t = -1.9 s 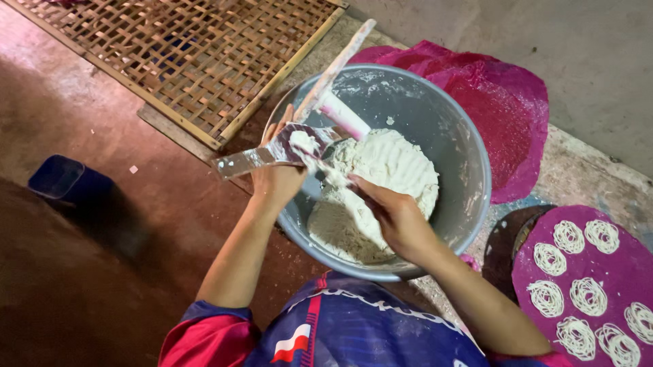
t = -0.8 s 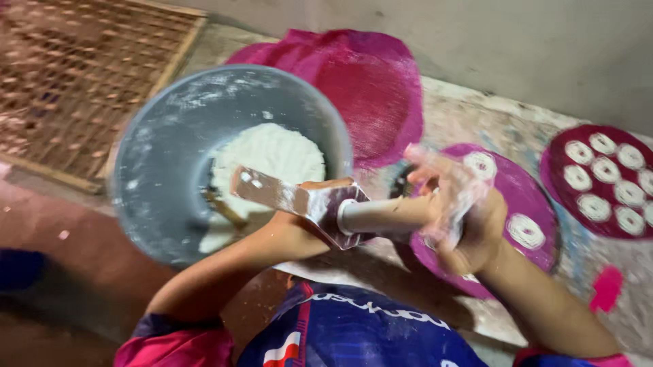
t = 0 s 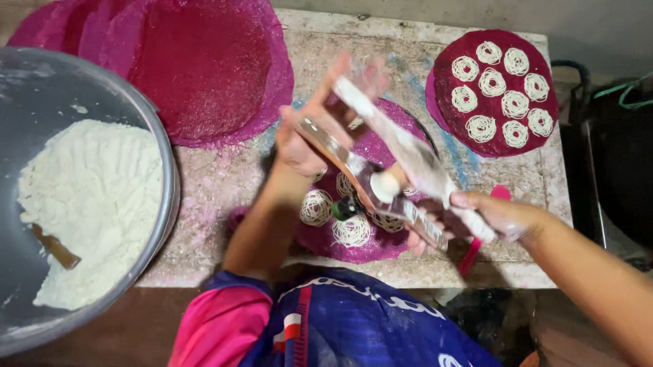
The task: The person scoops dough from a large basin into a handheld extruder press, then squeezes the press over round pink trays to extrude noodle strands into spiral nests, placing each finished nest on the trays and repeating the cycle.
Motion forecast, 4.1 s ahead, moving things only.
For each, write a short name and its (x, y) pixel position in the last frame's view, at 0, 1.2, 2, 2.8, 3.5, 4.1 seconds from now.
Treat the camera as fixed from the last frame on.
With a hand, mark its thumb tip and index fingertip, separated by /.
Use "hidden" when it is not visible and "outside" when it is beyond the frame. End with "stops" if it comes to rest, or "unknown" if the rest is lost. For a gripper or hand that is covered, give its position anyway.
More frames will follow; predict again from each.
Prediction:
wooden dough extruder press: (393, 175) (405, 126) (431, 106) (439, 122) (445, 101) (491, 107)
left hand: (284, 112)/(350, 76) (335, 60)/(347, 63) (347, 123)/(349, 104) (374, 54)/(382, 66) (380, 43)/(400, 42) (351, 110)/(357, 96)
right hand: (451, 193)/(424, 212) (436, 139)/(435, 178) (458, 128)/(445, 158) (473, 138)/(470, 179) (473, 123)/(471, 152) (510, 140)/(487, 164)

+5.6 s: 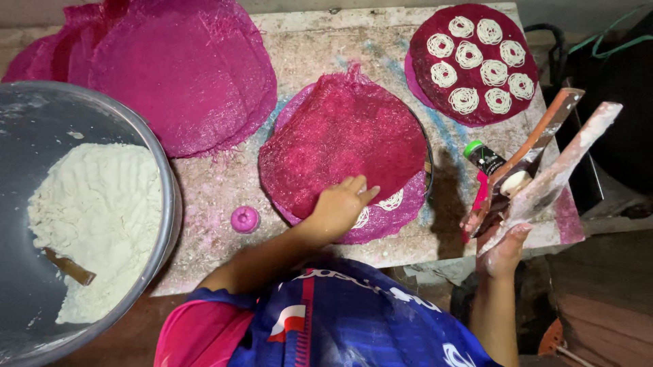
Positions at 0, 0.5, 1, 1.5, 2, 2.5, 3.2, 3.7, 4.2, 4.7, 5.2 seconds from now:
wooden dough extruder press: (522, 186) (372, 187) (344, 173) (349, 159) (353, 146) (318, 148) (299, 145) (311, 127) (319, 109) (157, 256) outside
dark red round mesh sheet: (342, 143) (324, 154) stops
left hand: (362, 202)/(378, 187) (282, 114)/(334, 107) (259, 124)/(280, 142) (264, 118)/(286, 134) (308, 144)/(332, 151) (216, 103)/(247, 117) (212, 113)/(234, 125) (264, 106)/(294, 119) (277, 151)/(271, 127) (216, 283)/(222, 237) outside
right hand: (534, 229)/(494, 194) (415, 191)/(399, 221) (376, 181)/(397, 211) (381, 170)/(403, 192) (383, 163)/(390, 168) (357, 151)/(371, 178) (330, 148)/(348, 162) (343, 136)/(360, 147) (346, 125)/(355, 135) (251, 259)/(248, 196) (102, 301)/(124, 282)

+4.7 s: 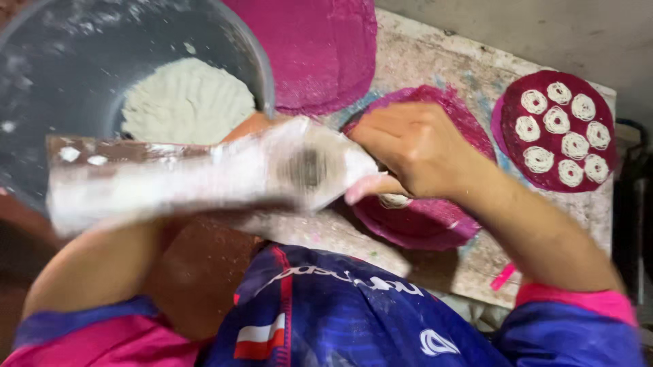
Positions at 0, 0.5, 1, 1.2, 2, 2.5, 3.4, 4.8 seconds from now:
wooden dough extruder press: (281, 168) (99, 169) (90, 103) (41, 113) (35, 117) (108, 124) (54, 85) (67, 95)
flat wooden dough spatula: (142, 158) (142, 158) (142, 158) (150, 154) (182, 183) (139, 114) (147, 106) (98, 97)
left hand: (327, 212)/(347, 174) (4, 193)/(58, 180) (100, 147)/(106, 137) (65, 134)/(43, 108) (61, 133)/(27, 101) (123, 144)/(94, 95) (76, 106)/(29, 57) (92, 123)/(84, 101)
right hand: (354, 206)/(372, 150) (212, 189)/(223, 183) (171, 83)/(146, 41) (175, 172)/(184, 159) (200, 188)/(175, 184) (160, 115)/(166, 107) (156, 126)/(145, 100) (111, 103)/(110, 92)

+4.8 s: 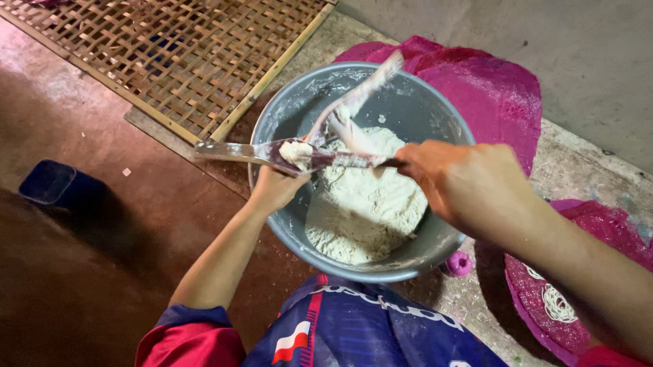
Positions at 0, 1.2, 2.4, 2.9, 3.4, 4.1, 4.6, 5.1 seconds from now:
wooden dough extruder press: (311, 145) (305, 130) (284, 139) (412, 216) (531, 299) outside (636, 304) (624, 280)
flat wooden dough spatula: (357, 160) (336, 166) (346, 178) (335, 208) stops
dark red round mesh sheet: (587, 255) (587, 255) (587, 255) (587, 255) (587, 255) (551, 266) (579, 284) (605, 287)
round tray lined with pink mesh: (582, 275) (582, 275) (582, 275) (582, 275) (582, 275) (541, 270) (582, 291) (600, 291)
left hand: (320, 170)/(320, 152) (311, 144)/(300, 117) (278, 176)/(284, 163) (378, 251)/(395, 226) (509, 321)/(528, 291) (517, 201)/(522, 197) (517, 238)/(516, 211) (580, 185)/(598, 192)
right hand: (407, 182)/(400, 169) (362, 187)/(352, 162) (379, 190)/(367, 173) (520, 172)/(449, 144) (551, 325)/(584, 286) outside outside/(624, 326) outside/(618, 336)

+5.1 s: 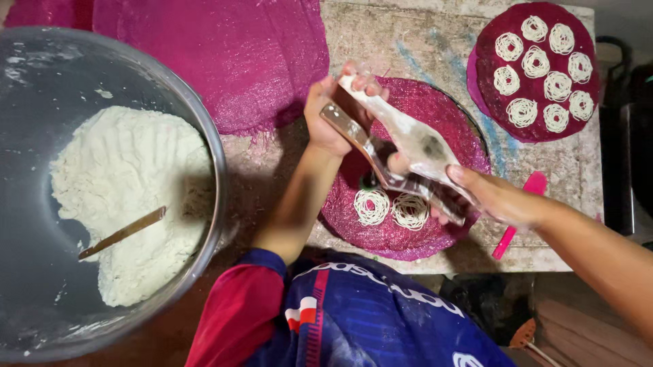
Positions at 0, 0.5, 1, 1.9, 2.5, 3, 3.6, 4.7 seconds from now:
wooden dough extruder press: (410, 158) (400, 137) (403, 128) (410, 119) (396, 88) (405, 81) (438, 88) (430, 154)
left hand: (328, 78)/(347, 77) (316, 67)/(333, 73) (325, 62)/(349, 62) (315, 35)/(359, 35) (311, 18)/(334, 31) (328, 23)/(358, 24) (351, 83)/(360, 66) (357, 78)/(375, 101)
right hand: (459, 169)/(437, 202) (434, 159)/(438, 193) (437, 149)/(439, 179) (453, 130)/(428, 161) (429, 103)/(436, 138) (439, 96)/(436, 121) (468, 111)/(454, 137) (462, 169)/(466, 198)

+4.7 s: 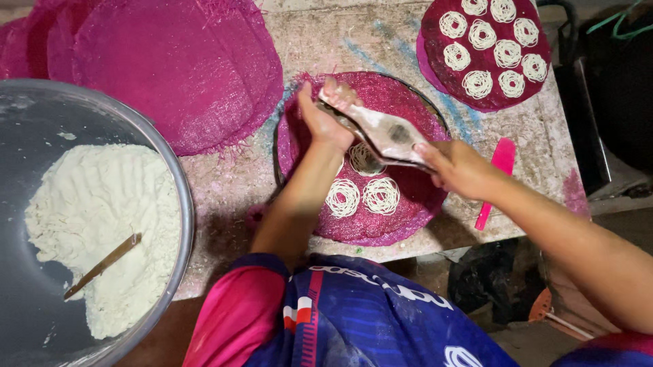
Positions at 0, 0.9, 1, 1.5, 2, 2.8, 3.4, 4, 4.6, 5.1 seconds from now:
wooden dough extruder press: (388, 138) (425, 121) (420, 136) (427, 149) (440, 152) (471, 137) (611, 228) (202, 349) (91, 273) outside
left hand: (306, 78)/(327, 97) (360, 124)/(365, 105) (357, 99)/(377, 93) (377, 80)/(378, 102) (385, 85)/(384, 106) (428, 139)/(424, 115) (389, 173)/(409, 122) (203, 338)/(209, 294) (40, 292)/(63, 276) (16, 296)/outside
right hand: (419, 147)/(432, 174) (455, 139)/(454, 164) (457, 154)/(452, 185) (459, 167)/(460, 179) (471, 167)/(473, 179) (498, 164)/(491, 182) (622, 242)/(586, 195) (213, 309)/(209, 278) (194, 224)/(165, 215) (110, 245)/(76, 216)

